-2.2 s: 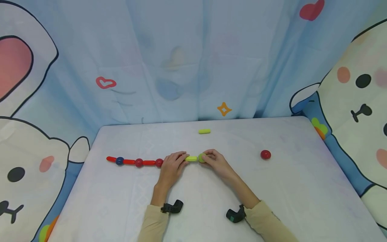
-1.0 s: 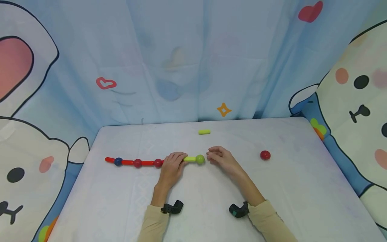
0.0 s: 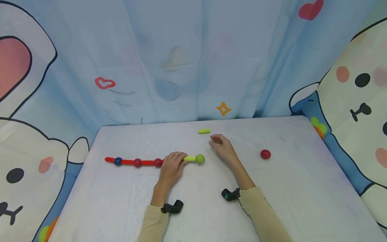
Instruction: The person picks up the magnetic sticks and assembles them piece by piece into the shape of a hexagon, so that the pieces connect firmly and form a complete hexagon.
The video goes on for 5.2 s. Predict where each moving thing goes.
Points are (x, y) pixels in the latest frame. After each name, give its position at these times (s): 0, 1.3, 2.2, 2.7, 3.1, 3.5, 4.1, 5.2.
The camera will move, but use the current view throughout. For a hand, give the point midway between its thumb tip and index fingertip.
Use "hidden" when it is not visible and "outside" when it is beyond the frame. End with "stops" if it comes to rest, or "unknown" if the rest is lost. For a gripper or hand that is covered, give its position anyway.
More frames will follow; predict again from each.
lime green magnetic stick: (204, 131) (204, 133) (215, 150) (213, 155) stops
right hand: (221, 138) (216, 132) (224, 148) (221, 153) (221, 154) (221, 154) (221, 151) (248, 136)

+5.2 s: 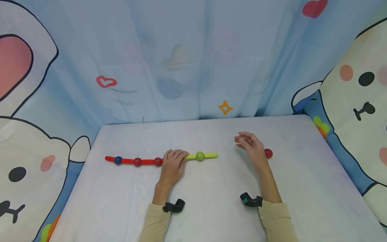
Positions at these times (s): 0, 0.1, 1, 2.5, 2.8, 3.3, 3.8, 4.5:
red magnetic ball: (268, 153) (268, 153) (268, 153) (235, 147) (232, 148) (226, 152) (224, 152) (228, 150)
left hand: (198, 155) (200, 154) (217, 155) unknown
right hand: (249, 135) (255, 134) (275, 140) (244, 145) (240, 147) (235, 149) stops

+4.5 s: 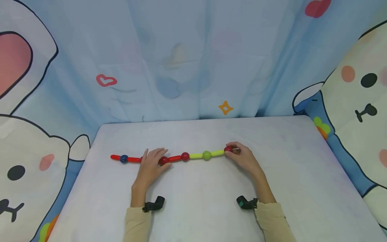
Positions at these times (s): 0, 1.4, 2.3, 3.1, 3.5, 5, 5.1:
magnetic stick and ball chain: (164, 161) (168, 154) (171, 152) (170, 149) (170, 148) (176, 146) (177, 146)
lime green magnetic stick: (218, 153) (222, 155) (218, 157) (213, 167) (212, 167) (214, 173) (215, 173)
red magnetic ball: (229, 150) (231, 155) hidden (216, 178) (216, 180) (213, 185) (215, 185)
left hand: (181, 155) (177, 155) (181, 152) (178, 155) (182, 167) (183, 160) (183, 160)
right hand: (236, 148) (233, 155) (228, 157) (224, 159) (214, 162) (218, 162) (218, 162)

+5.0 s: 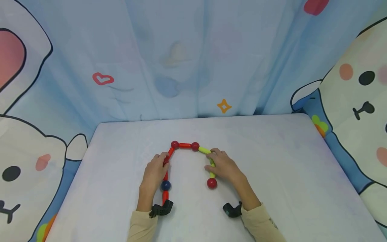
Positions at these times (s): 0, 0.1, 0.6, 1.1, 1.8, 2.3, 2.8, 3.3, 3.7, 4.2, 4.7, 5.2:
left hand: (182, 159) (182, 159) (182, 158) (182, 158) (184, 157) (187, 161) (191, 163) (188, 161) (185, 174) (187, 173) (201, 187) (203, 181)
right hand: (216, 161) (216, 161) (219, 154) (220, 153) (220, 151) (214, 154) (216, 152) (220, 152) (224, 159) (224, 173) (222, 178) (219, 182)

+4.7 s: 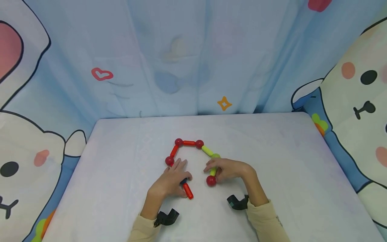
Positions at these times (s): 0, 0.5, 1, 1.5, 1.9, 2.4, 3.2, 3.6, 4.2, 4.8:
lime green magnetic stick: (213, 171) (211, 171) (211, 166) (210, 164) (211, 163) (212, 163) (214, 169) (213, 169) (211, 168) (211, 166)
red magnetic ball: (211, 181) (208, 180) (207, 174) (205, 171) (206, 172) (206, 172) (209, 178) (208, 179) (207, 178) (206, 176)
left hand: (200, 185) (202, 179) (203, 175) (204, 176) (198, 165) (187, 155) (192, 161) (192, 158) (189, 153) (187, 156)
right hand: (221, 175) (218, 180) (217, 173) (215, 170) (217, 164) (223, 153) (219, 156) (218, 155) (217, 153) (224, 153)

